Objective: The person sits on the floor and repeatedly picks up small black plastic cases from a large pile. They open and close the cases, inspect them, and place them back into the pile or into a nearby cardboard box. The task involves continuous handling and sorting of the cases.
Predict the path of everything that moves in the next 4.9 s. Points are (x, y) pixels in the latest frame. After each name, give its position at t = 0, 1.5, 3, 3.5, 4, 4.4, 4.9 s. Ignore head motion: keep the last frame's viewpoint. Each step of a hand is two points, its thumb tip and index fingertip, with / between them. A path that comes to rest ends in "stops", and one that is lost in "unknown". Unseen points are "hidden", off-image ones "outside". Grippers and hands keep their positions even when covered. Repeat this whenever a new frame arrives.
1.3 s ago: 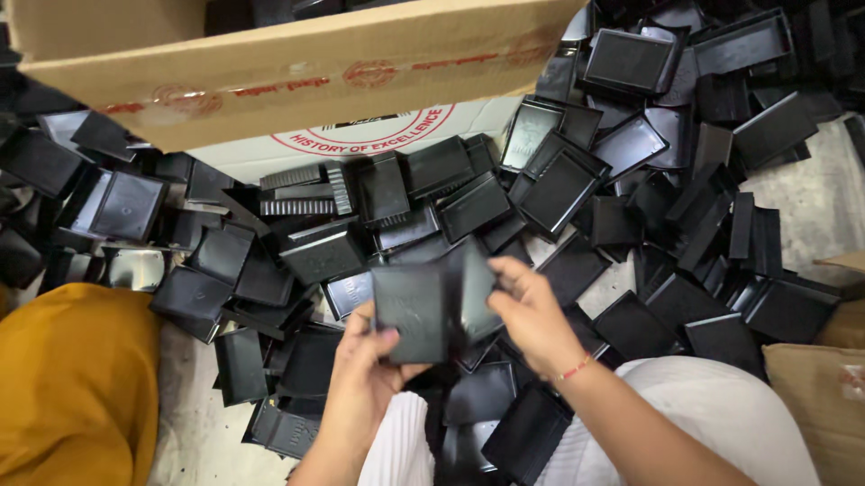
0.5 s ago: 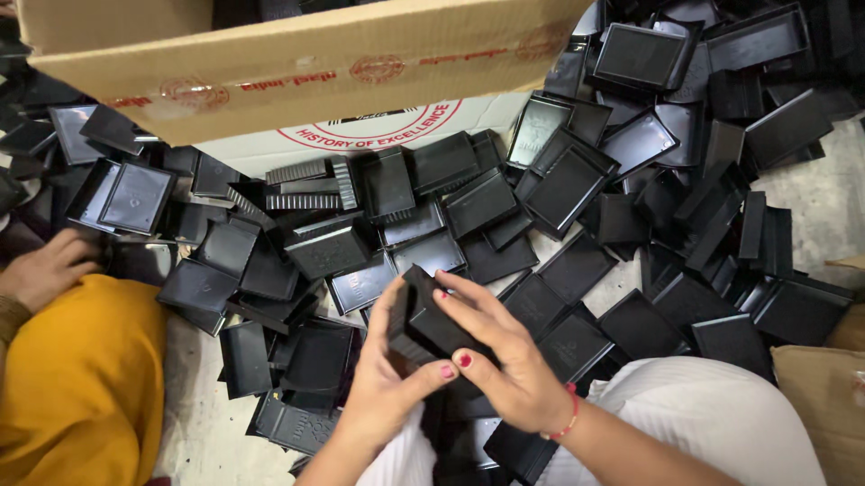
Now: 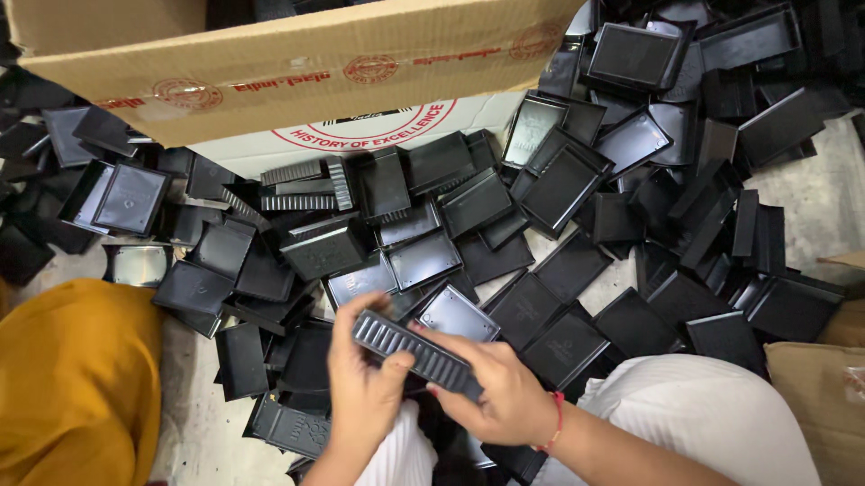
black plastic case lid: (456, 319) (470, 269) hidden hidden hidden hidden hidden
black ribbed plastic case half: hidden hidden (436, 312) (438, 320) (388, 349) (416, 329) (408, 331)
left hand: (406, 360)/(374, 308) (375, 309)/(356, 256) (264, 210)/(178, 176) (416, 297)/(414, 267) (376, 345)/(375, 302) (436, 353)/(403, 301) (411, 353)/(417, 312)
right hand: (435, 388)/(421, 328) (477, 286)/(464, 246) (495, 256)/(501, 216) (467, 327)/(446, 301) (474, 277)/(478, 259) (437, 317)/(419, 321) (475, 253)/(486, 248)

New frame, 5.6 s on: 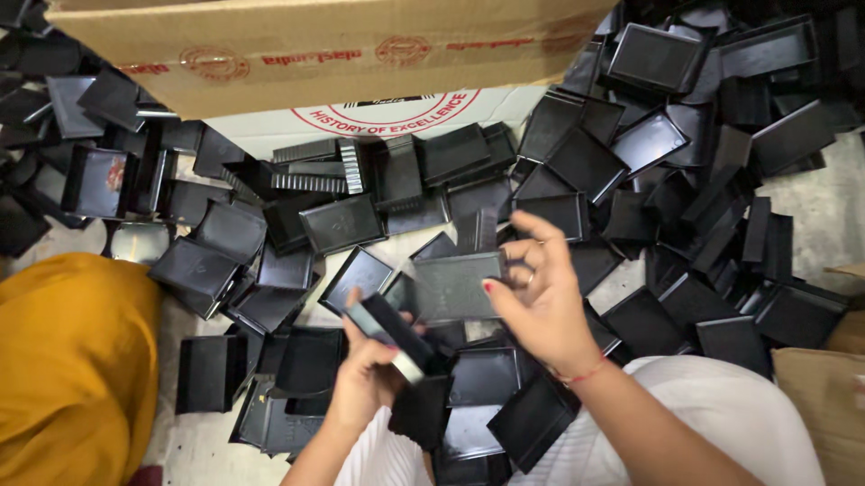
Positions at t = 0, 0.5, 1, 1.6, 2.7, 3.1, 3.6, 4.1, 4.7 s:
black ribbed plastic case half: (389, 337) (421, 302) (440, 300) (441, 317) hidden hidden hidden hidden hidden
black plastic case lid: (459, 286) (434, 296) (453, 298) (458, 310) hidden hidden hidden hidden hidden
black ribbed plastic case half: hidden hidden hidden hidden hidden hidden hidden (351, 334) (431, 311)
left hand: (386, 351)/(365, 290) (419, 362)/(414, 299) (467, 377)/(413, 274) (450, 342)/(413, 275) (271, 91)/(214, 38) (397, 319)/(382, 302) (408, 367)/(420, 338) (337, 347)/(363, 283) (412, 330)/(403, 277)
right hand: (490, 289)/(512, 225) (450, 355)/(444, 282) (464, 345)/(464, 306) (478, 322)/(456, 285) (476, 276)/(479, 244) (457, 329)/(449, 308) (486, 283)/(496, 237) (496, 337)/(466, 270) (460, 324)/(454, 272)

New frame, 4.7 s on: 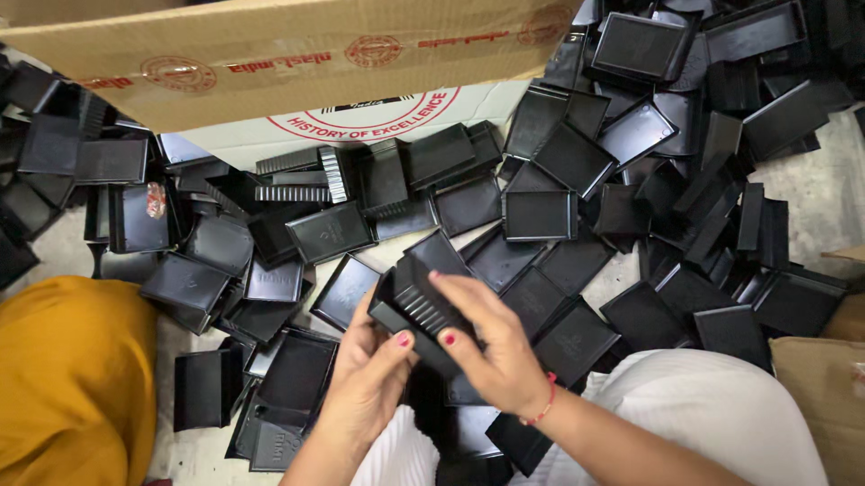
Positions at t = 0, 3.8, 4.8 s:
left hand: (401, 337)/(392, 283) (475, 375)/(477, 335) (439, 356)/(445, 330)
right hand: (447, 330)/(440, 276) outside (479, 284)/(513, 235)

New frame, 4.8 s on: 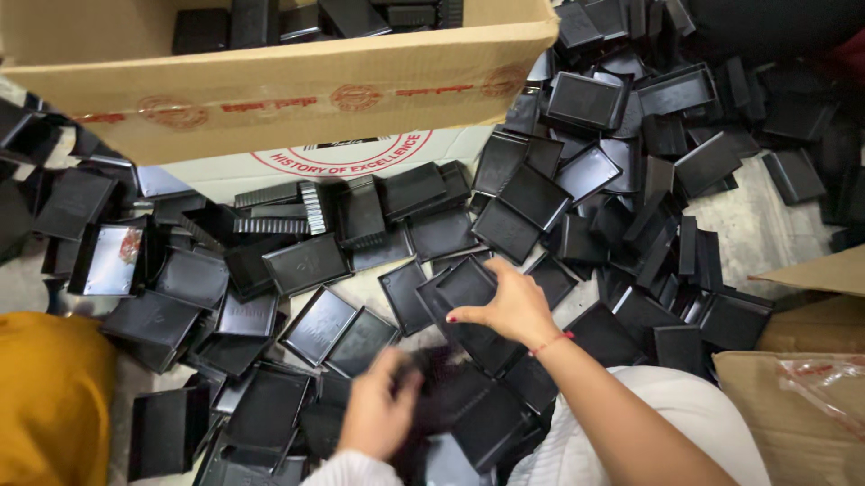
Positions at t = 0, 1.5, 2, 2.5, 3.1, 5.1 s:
black ribbed plastic case half: (422, 367) (399, 380) hidden hidden hidden hidden
black plastic case lid: (466, 286) (409, 364) hidden hidden hidden hidden
black ribbed plastic case half: (359, 209) (359, 209) (359, 209) (362, 207) (399, 333) hidden
left hand: (416, 390)/(421, 362) (412, 375)/(369, 351) (260, 149)/(265, 107) (408, 214)/(364, 159) (372, 337)/(379, 319) (220, 62)/(199, 1)
right hand: (453, 316)/(485, 267) (425, 413)/(395, 364) (454, 266)/(459, 240) (450, 281)/(437, 255) (436, 313)/(421, 291) (468, 260)/(467, 238)

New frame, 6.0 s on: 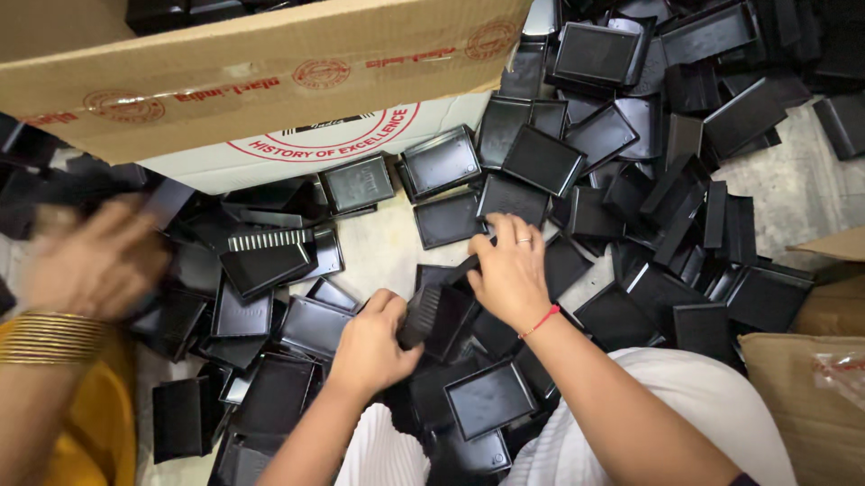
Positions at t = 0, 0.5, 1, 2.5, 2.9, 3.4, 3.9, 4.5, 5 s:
black ribbed plastic case half: (432, 319) (454, 347) (397, 309) hidden hidden hidden hidden hidden hidden
black plastic case lid: (466, 267) (452, 290) (413, 301) hidden hidden hidden hidden hidden hidden
black ribbed plastic case half: hidden hidden hidden hidden hidden (393, 265) (413, 303) (388, 293) (398, 307)
black plastic case lid: hidden (412, 294) (412, 294) (412, 294) (412, 294) (412, 294) (449, 277) (425, 298) (423, 294)
glossy black plastic tray: (357, 185) (357, 185) (357, 185) (357, 185) (359, 184) (353, 211) stops
left hand: (415, 343)/(401, 316) (455, 388)/(453, 310) (415, 338)/(390, 280) (197, 172)/(125, 114) (400, 245)/(391, 227) (407, 312)/(407, 306) (393, 284)/(406, 263) (393, 302)/(352, 252) (416, 334)/(390, 261)
right hand: (468, 270)/(469, 244) (459, 311)/(464, 280) (424, 322)/(404, 274) (454, 266)/(454, 234) (415, 325)/(422, 276) (467, 256)/(469, 245) (460, 269)/(462, 247) (426, 327)/(418, 274) (440, 325)/(416, 278)

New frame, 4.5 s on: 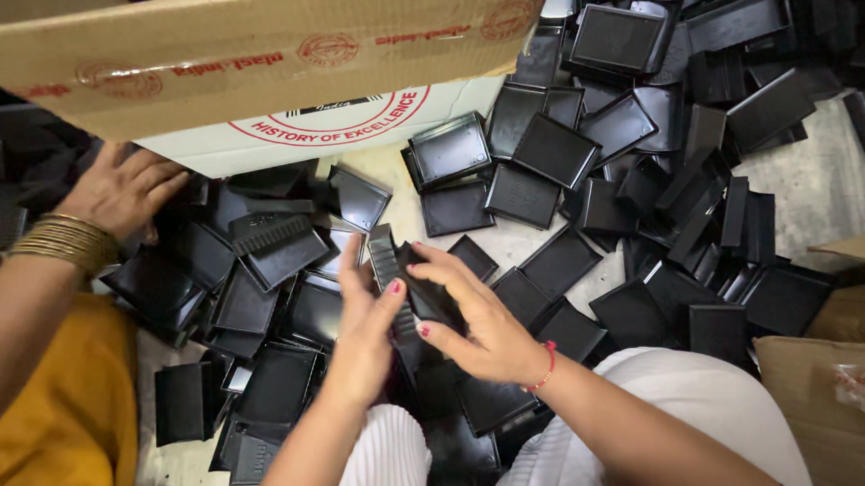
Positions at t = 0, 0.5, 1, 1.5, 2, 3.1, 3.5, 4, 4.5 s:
black ribbed plastic case half: (392, 283) (402, 299) (407, 327) (398, 323) hidden hidden hidden hidden hidden
black plastic case lid: (430, 290) (428, 287) (430, 298) (409, 317) hidden hidden hidden hidden hidden
black plastic case lid: hidden hidden hidden hidden hidden (476, 236) (479, 225) (503, 230) (433, 285)
black ribbed plastic case half: hidden hidden hidden (456, 278) (456, 278) (456, 278) (434, 275) (453, 301) (419, 295)
left hand: (396, 293)/(356, 240) (420, 328)/(395, 252) (409, 338)/(389, 265) (385, 325)/(356, 283) (126, 179)/(73, 123) (395, 287)/(397, 278) (443, 301)/(434, 251) (432, 299)/(448, 257) (416, 293)/(397, 244)
right hand: (430, 321)/(424, 265) (445, 319)/(421, 270) (452, 318)/(421, 272) (423, 367)/(399, 300) (468, 244)/(477, 212) (475, 258)/(490, 211) (483, 236)/(476, 212) (501, 235)/(497, 193) (435, 311)/(426, 238)

